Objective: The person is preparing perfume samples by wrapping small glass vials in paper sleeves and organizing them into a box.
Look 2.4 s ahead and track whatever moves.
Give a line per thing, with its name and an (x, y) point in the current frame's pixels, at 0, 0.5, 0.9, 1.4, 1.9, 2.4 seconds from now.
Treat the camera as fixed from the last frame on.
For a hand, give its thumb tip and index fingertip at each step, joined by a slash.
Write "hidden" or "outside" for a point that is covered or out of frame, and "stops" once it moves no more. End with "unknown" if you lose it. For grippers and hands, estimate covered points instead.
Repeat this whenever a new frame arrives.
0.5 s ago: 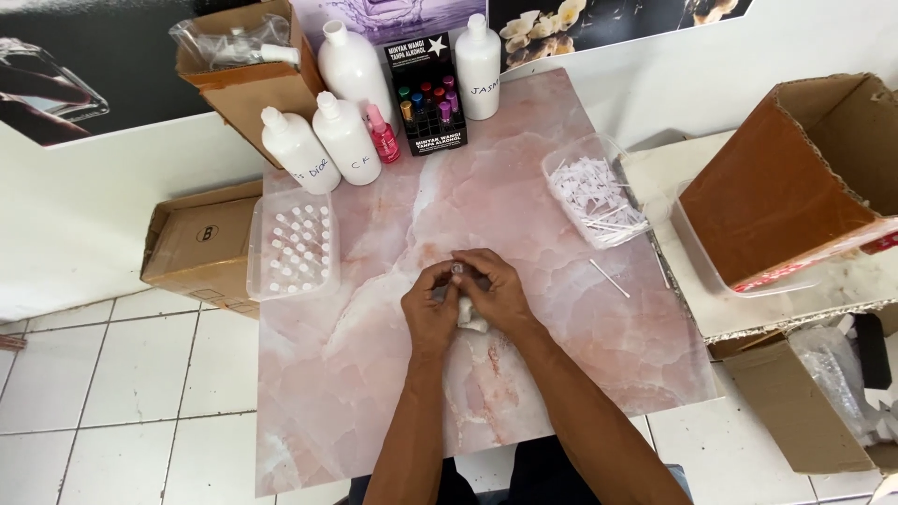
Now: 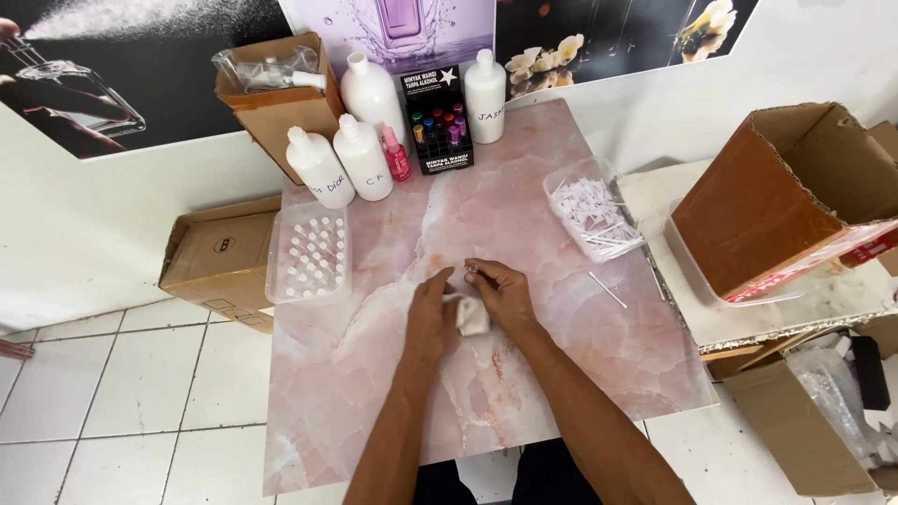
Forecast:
crumpled white cloth: (470, 313) (406, 315) stops
left hand: (459, 304)/(452, 271) (452, 287)/(462, 269) (480, 282)/(474, 261) (515, 245)/(514, 240) (594, 214)/(595, 215) (583, 235)/(586, 233)
right hand: (465, 276)/(462, 262) (475, 282)/(468, 267) (481, 281)/(471, 265) (519, 264)/(510, 257) (616, 218)/(610, 211) (604, 234)/(597, 233)

